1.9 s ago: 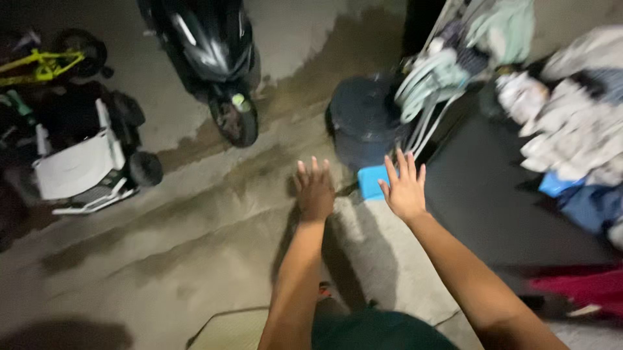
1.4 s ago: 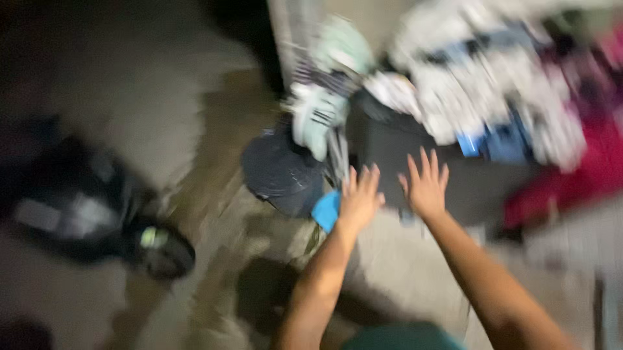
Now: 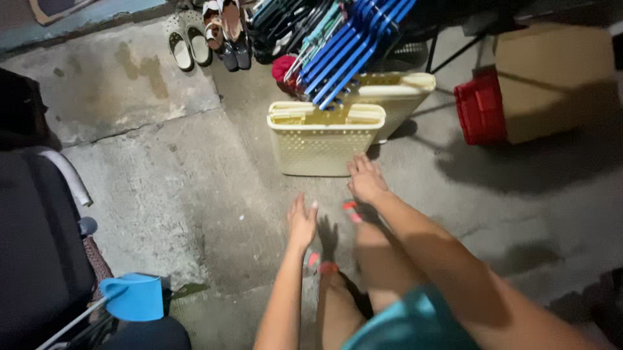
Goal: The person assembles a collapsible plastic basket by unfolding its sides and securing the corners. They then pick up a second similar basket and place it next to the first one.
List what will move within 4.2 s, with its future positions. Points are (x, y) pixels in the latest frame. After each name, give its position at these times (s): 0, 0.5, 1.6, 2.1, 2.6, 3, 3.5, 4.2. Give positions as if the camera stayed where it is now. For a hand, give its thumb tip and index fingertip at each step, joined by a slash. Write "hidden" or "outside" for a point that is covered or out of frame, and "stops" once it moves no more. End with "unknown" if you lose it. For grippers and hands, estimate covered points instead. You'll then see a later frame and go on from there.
cream collapsible perforated plastic basket: (325, 136) (322, 144) (247, 167) (220, 164) (216, 165) (216, 166) (237, 188) (266, 197)
left hand: (315, 205)/(300, 193) (334, 191)/(324, 195) (248, 224)/(240, 218) (230, 203)/(206, 206) (192, 185)/(180, 182) (205, 187)/(194, 183) (265, 223)/(258, 223) (280, 238)/(286, 225)
right hand: (351, 184)/(350, 163) (356, 168)/(346, 157) (252, 119)/(253, 116) (223, 141)/(197, 124) (197, 152)/(205, 145) (213, 162)/(207, 162) (272, 209)/(263, 205) (311, 202)/(315, 209)

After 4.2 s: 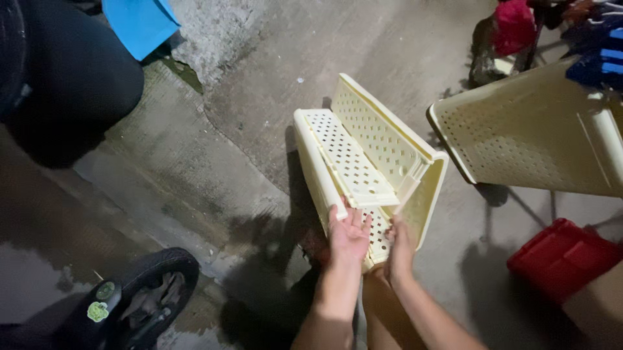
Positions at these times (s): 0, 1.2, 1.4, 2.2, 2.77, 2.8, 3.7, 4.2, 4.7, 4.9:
cream collapsible perforated plastic basket: (368, 163) (356, 141) (358, 137) (344, 148) (340, 144) (340, 142) (365, 97) (354, 118) (357, 116) (336, 141)
left hand: (332, 207)/(346, 196) (304, 203)/(317, 203) (308, 204)/(322, 204) (298, 211)/(303, 236) (307, 183)/(305, 173) (308, 182)/(305, 170) (404, 194)/(369, 121) (285, 148)/(289, 128) (290, 133)/(296, 113) (298, 132)/(287, 110)
right hand: (398, 211)/(388, 214) (326, 204)/(326, 197) (334, 199)/(331, 193) (313, 211)/(319, 207) (347, 199)/(344, 192) (348, 199)/(347, 191) (384, 149)/(363, 149) (352, 159)/(351, 164) (413, 132)/(434, 112) (388, 167)/(395, 160)

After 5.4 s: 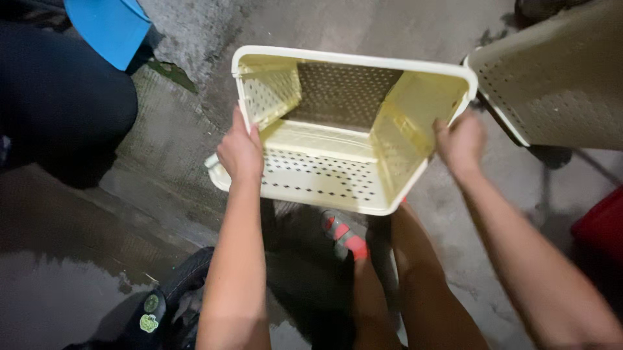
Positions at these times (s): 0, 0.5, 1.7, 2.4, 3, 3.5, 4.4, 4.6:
cream collapsible perforated plastic basket: (343, 131) (367, 106) (355, 97) (388, 78) (385, 68) (376, 37) (301, 116) (309, 123)
left hand: (256, 125)/(238, 107) (291, 168)/(282, 150) (271, 139)/(267, 117) (262, 132)/(242, 97) (258, 110)/(238, 76) (257, 99)/(248, 83) (314, 217)/(300, 189) (305, 220)/(283, 197)
right hand: (440, 121)/(448, 123) (322, 142)/(334, 129) (426, 81)/(435, 77) (378, 126)/(372, 112) (380, 16)/outside (316, 151)/(308, 122) (331, 202)/(338, 170) (323, 209)/(328, 182)

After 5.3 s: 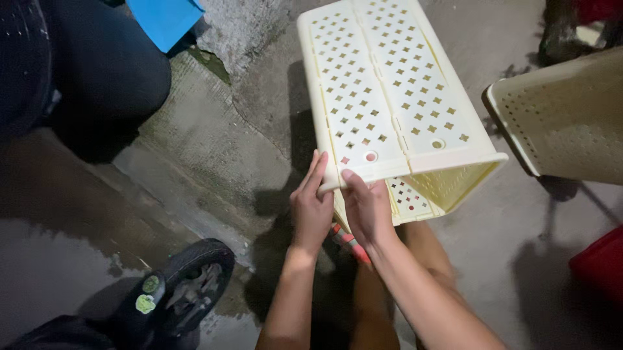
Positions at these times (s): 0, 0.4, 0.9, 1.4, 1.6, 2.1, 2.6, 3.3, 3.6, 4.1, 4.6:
cream collapsible perforated plastic basket: (389, 107) (397, 108) (394, 122) (390, 120) (391, 130) (381, 141) (426, 183) (443, 186) (442, 175) (453, 155) (449, 157)
left hand: (328, 186)/(325, 152) (325, 185)/(329, 146) (344, 191)/(365, 180) (339, 165)/(342, 166) (352, 167)/(354, 160) (374, 144)/(379, 140) (383, 129)/(376, 126) (381, 139)/(381, 144) (363, 135)/(366, 138) (361, 134)/(364, 149) (360, 139)/(368, 146)
right hand: (347, 172)/(354, 148) (335, 170)/(338, 150) (356, 198)/(359, 190) (432, 204)/(423, 187) (402, 138)/(392, 112) (436, 159)/(423, 127) (437, 134)/(441, 135) (538, 76)/(505, 112) (472, 95)/(467, 119) (432, 110)/(430, 99) (432, 109)/(430, 102)

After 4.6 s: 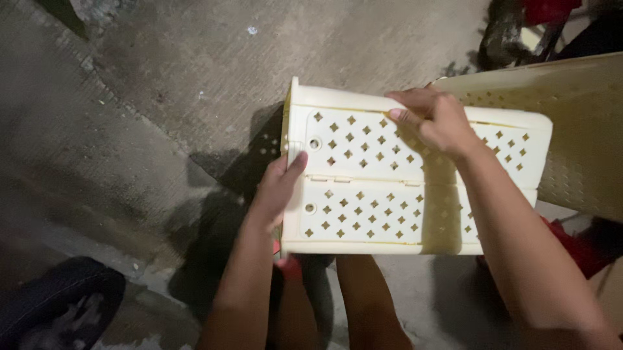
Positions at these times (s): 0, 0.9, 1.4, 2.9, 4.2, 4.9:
cream collapsible perforated plastic basket: (409, 173) (384, 198) (391, 201) (387, 196) (381, 178) (370, 176)
left hand: (303, 154)/(315, 155) (349, 160)/(342, 160) (330, 173)/(376, 171) (379, 210)/(381, 197) (356, 166)/(350, 141) (375, 146)/(372, 109)
right hand: (389, 113)/(386, 98) (390, 189)/(379, 168) (404, 217)/(397, 197) (418, 179)/(406, 167) (411, 175)/(396, 146) (427, 122)/(413, 96)

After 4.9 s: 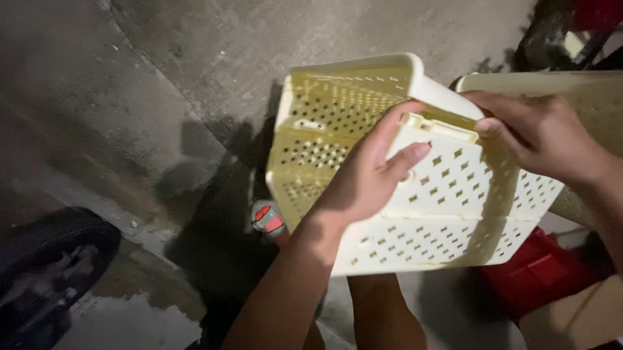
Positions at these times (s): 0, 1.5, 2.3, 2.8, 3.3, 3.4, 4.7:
cream collapsible perforated plastic basket: (409, 175) (361, 206) (365, 173) (362, 181) (368, 188) (368, 189) (374, 193)
left hand: (427, 145)/(427, 106) (355, 139)/(346, 150) (398, 150)/(427, 153) (416, 147)/(449, 150) (401, 147)/(430, 149) (401, 140)/(429, 142) (362, 173)/(362, 177)
right hand: (477, 127)/(465, 98) (418, 164)/(394, 132) (487, 102)/(476, 71) (496, 103)/(467, 75) (506, 112)/(464, 68) (496, 107)/(455, 81) (423, 131)/(415, 101)

